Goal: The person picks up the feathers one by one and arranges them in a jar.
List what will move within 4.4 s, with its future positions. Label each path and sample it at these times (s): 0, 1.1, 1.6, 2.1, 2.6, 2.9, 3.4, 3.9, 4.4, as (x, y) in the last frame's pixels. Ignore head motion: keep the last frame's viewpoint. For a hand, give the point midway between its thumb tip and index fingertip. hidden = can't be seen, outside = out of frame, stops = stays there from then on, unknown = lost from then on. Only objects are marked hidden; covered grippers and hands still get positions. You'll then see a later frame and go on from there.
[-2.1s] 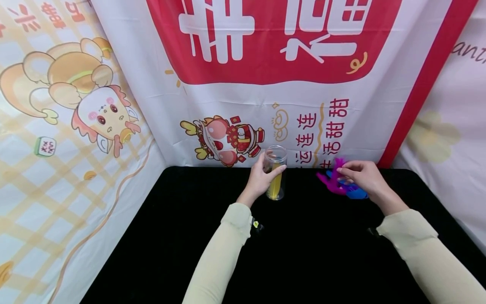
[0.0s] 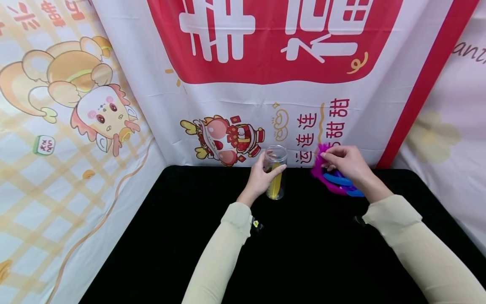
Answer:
magenta feather: (318, 160) (313, 154) (310, 148) (306, 143) (301, 137) (298, 137) (293, 142) (289, 144) (288, 142)
right hand: (318, 155) (311, 149) (309, 143) (306, 137) (301, 134) (297, 134) (293, 138) (289, 141) (288, 138)

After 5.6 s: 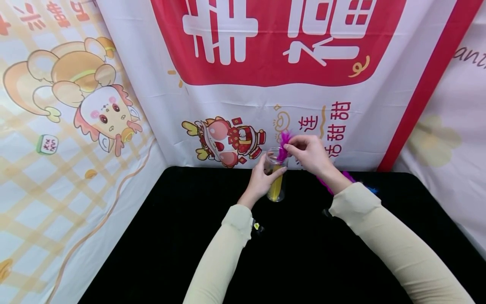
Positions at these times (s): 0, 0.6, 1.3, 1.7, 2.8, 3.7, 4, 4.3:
magenta feather: (283, 149) (280, 155) (281, 183) stops
right hand: (281, 147) (278, 151) (277, 152) (280, 152) (296, 156) (309, 159) (318, 161) (324, 163)

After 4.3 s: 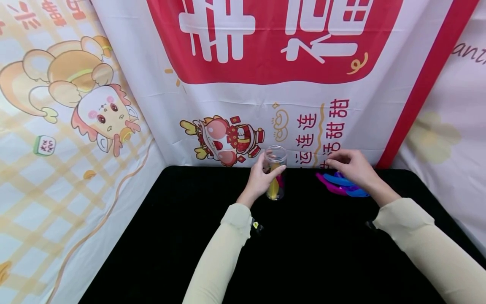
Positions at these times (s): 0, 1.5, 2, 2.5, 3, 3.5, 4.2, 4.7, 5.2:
right hand: (323, 161) (356, 169) (362, 172) (368, 177) (371, 183) (368, 186) (362, 185) (361, 185) (356, 183)

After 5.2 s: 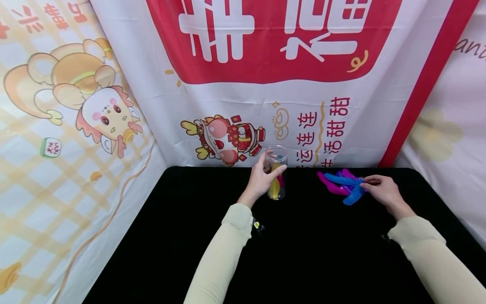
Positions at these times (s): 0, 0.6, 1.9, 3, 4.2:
blue feather: (355, 194) (353, 191) (350, 190) (346, 190) (353, 191)
right hand: (357, 182) (354, 183) (351, 187) (345, 187) (352, 186)

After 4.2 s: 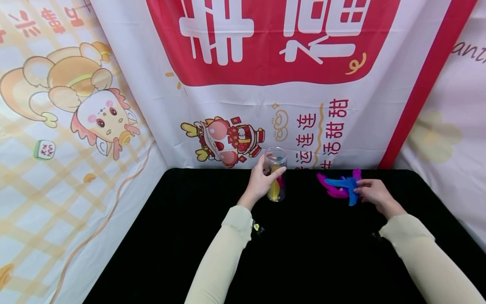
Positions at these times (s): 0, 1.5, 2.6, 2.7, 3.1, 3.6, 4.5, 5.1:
blue feather: (352, 192) (354, 194) (354, 194) (353, 194) (349, 191) (347, 187) (343, 184) (339, 181)
right hand: (351, 187) (351, 191) (352, 190) (351, 190) (348, 188) (346, 185) (341, 181) (339, 179)

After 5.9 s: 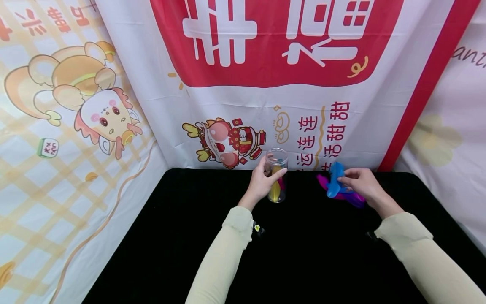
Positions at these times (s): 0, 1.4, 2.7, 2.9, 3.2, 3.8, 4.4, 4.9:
blue feather: (336, 180) (328, 173) (321, 167) (320, 166) (318, 164) (314, 160) (312, 158) (308, 155)
right hand: (334, 178) (325, 170) (320, 164) (319, 162) (317, 161) (313, 157) (311, 156) (307, 153)

